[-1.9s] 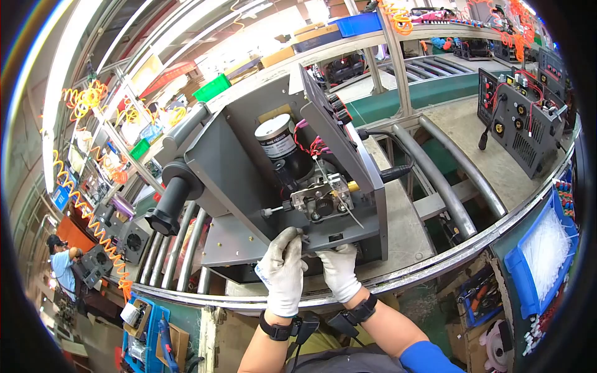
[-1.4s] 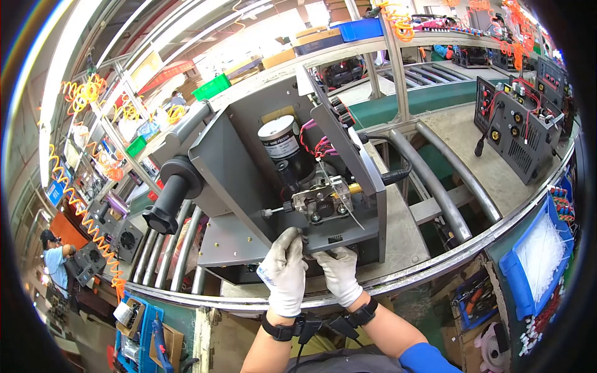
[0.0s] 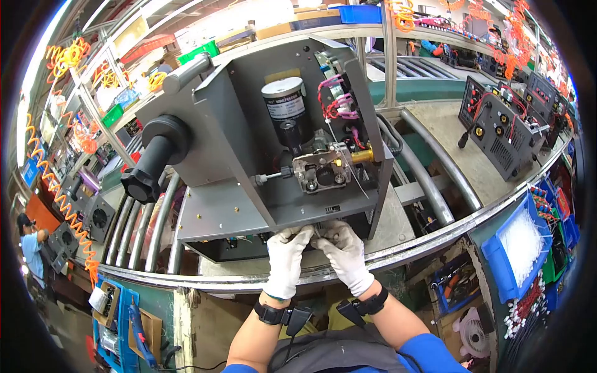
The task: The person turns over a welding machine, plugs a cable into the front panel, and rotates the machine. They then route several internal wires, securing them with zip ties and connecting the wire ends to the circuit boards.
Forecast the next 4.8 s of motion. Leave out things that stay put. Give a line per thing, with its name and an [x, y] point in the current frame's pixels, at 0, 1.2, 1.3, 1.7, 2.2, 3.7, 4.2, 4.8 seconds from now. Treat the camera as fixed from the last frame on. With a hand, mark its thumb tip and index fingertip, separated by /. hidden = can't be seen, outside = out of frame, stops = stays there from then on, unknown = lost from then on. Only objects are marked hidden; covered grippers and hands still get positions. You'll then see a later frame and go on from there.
dark gray welding machine with wire feeder and spool holder: [280, 159] [280, 159] [280, 159] [280, 159] [280, 159] [200, 177] [165, 189] [165, 189]
gray welding machine with exposed circuit boards: [502, 129] [502, 129] [502, 129] [502, 129] [502, 129] [502, 129] [493, 131] [480, 133]
left hand: [310, 231]/[311, 226] [307, 230]/[310, 228] [309, 231]/[311, 229] [305, 227]/[307, 226] [303, 225]/[307, 214] [242, 230]/[194, 218] unknown
right hand: [319, 242]/[322, 228] [314, 235]/[318, 224] [315, 235]/[319, 225] [317, 249]/[318, 242] [324, 244]/[319, 242] [415, 155]/[419, 154] unknown

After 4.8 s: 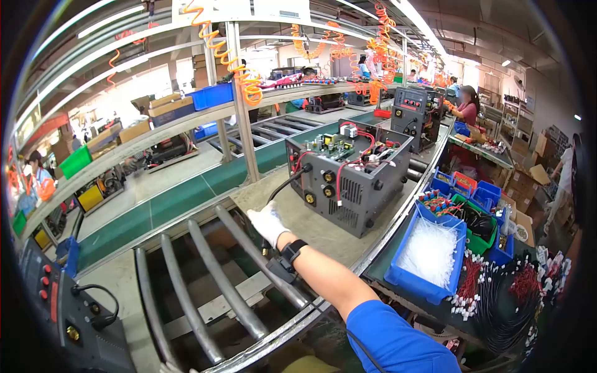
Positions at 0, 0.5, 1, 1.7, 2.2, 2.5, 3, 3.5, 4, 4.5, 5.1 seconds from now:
gray welding machine with exposed circuit boards: [347, 177] [298, 210] [265, 212] [259, 216] [263, 229] stops
red transformer wires: [369, 145] [369, 145] [369, 145] [369, 145] [293, 215] [287, 204] [294, 175] [307, 166] [302, 174] [297, 179] [290, 186]
white zip tie: hidden hidden hidden hidden hidden hidden hidden hidden hidden [448, 199] [430, 152]
left hand: [192, 371]/[167, 363] [238, 300]/[215, 264] [232, 271]/[232, 275] [219, 220]/[216, 217] [269, 214]/[262, 224] [260, 208]/[254, 218] [231, 202]/[231, 207] [277, 188]/[271, 190] [282, 193]/[273, 193] [281, 196]/[275, 195] [296, 185]/[292, 189]
right hand: [249, 212]/[273, 201] [196, 309]/[197, 290] [379, 174]/[374, 180] [342, 177]/[337, 177] [298, 181]/[299, 181] [294, 172]/[296, 175] [396, 128]/[398, 131] [427, 203]/[430, 204] [431, 207]/[429, 206] [432, 210]/[430, 210] [432, 150]/[430, 152]

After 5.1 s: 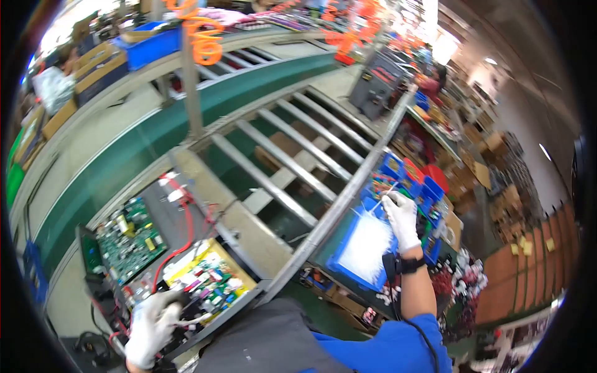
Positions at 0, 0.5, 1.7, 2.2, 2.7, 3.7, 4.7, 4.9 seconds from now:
red transformer wires: [181, 250] [181, 250] [171, 248] [183, 249] [175, 246] [170, 247] [168, 250] [167, 233]
white zip tie: [382, 200] [138, 287] [160, 239] [171, 242] [170, 243] [169, 259] [174, 261] [171, 243]
left hand: [177, 310]/[176, 297] [145, 289]/[166, 281] [156, 270]/[154, 263] [163, 272]/[161, 268] [155, 268]/[154, 266] [154, 268]/[153, 266] [158, 270]/[156, 269] [157, 248]/[158, 245]
right hand: [385, 200]/[383, 197] [182, 321]/[157, 316] [157, 223]/[160, 228] [168, 232]/[168, 234] [167, 234]/[166, 235] [182, 269]/[174, 261] [189, 264]/[182, 258] [181, 262]/[181, 258]

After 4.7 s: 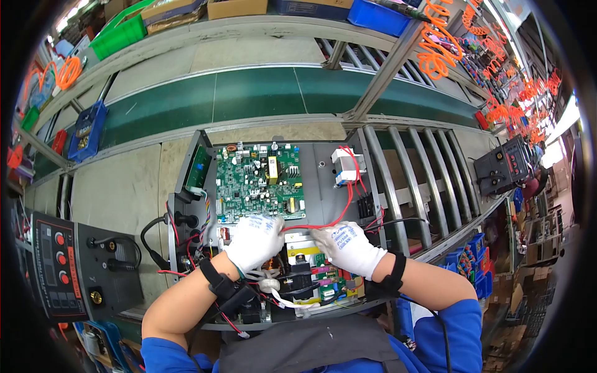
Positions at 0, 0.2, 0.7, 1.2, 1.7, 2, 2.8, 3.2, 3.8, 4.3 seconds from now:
red transformer wires: [322, 227] [347, 217] [350, 212] [347, 213] [326, 224] [326, 224] [325, 225] [327, 229] [327, 230] [329, 225]
white zip tie: [306, 233] [320, 218] [323, 222] [326, 226] [329, 231] [315, 216] [322, 197] [319, 200] [319, 199] [318, 195]
left hand: [283, 234]/[277, 230] [306, 217]/[308, 214] [311, 223]/[316, 218] [307, 223]/[309, 219] [303, 221]/[303, 211] [302, 215]/[299, 210] [289, 234]/[291, 228] [292, 240]/[291, 238] [291, 240]/[291, 237] [305, 240]/[307, 234]
right hand: [322, 245]/[315, 235] [315, 239]/[313, 234] [322, 240]/[317, 237] [320, 239]/[318, 236] [339, 238]/[331, 234] [331, 221]/[323, 218] [320, 200]/[318, 202] [319, 204]/[316, 205] [318, 203]/[316, 205] [316, 212]/[312, 213]

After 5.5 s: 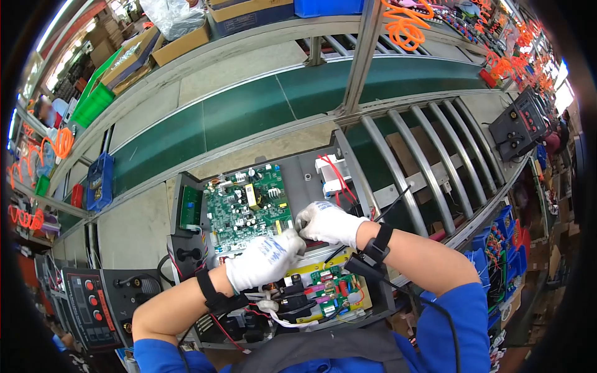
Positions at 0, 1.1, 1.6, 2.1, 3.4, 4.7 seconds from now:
red transformer wires: [319, 246] [319, 246] [319, 246] [319, 246] [278, 249] [329, 224]
white zip tie: [297, 227] [301, 238] [286, 229] [280, 219] stops
white zip tie: hidden hidden hidden [317, 217] [252, 247] [253, 255]
left hand: [298, 260]/[298, 252] [305, 251]/[292, 222] [296, 240]/[289, 230] [287, 239]/[282, 230] [256, 277]/[254, 273] [262, 281]/[267, 274]
right hand: [302, 236]/[303, 234] [309, 242]/[306, 239] [300, 232]/[301, 229] [316, 213]/[311, 208] [257, 231]/[256, 234] [259, 254]/[255, 252]

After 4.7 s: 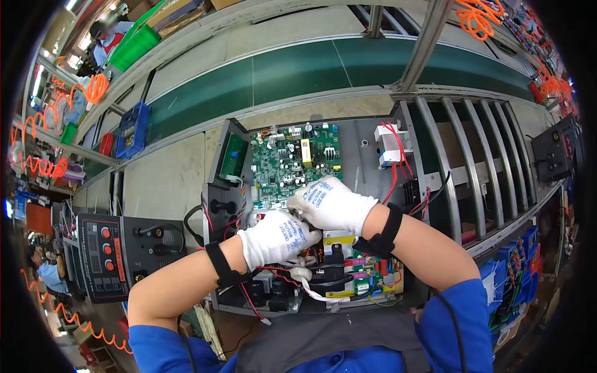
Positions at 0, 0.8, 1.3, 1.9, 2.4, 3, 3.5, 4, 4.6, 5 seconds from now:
red transformer wires: [387, 196] [387, 196] [387, 196] [387, 196] [387, 196] [387, 196] [387, 196] [316, 214] [381, 201] [381, 201]
white zip tie: [297, 213] [299, 213] [301, 213] [302, 210] [301, 212] [301, 212] [302, 214] [304, 207] [301, 229] [302, 228]
left hand: [300, 243]/[307, 236] [296, 236]/[304, 228] [298, 228]/[299, 228] [304, 226]/[292, 188] [303, 227]/[289, 188] [303, 227]/[292, 188] [303, 224]/[294, 189] [302, 221]/[300, 218] [292, 239]/[294, 233] [293, 221]/[289, 212]
right hand: [304, 213]/[299, 210] [309, 208]/[301, 205] [307, 210]/[305, 207] [307, 208]/[301, 209] [305, 214]/[303, 212] [304, 218]/[303, 213] [305, 219]/[306, 218] [316, 210]/[313, 206] [321, 220]/[319, 217] [319, 222]/[319, 219]

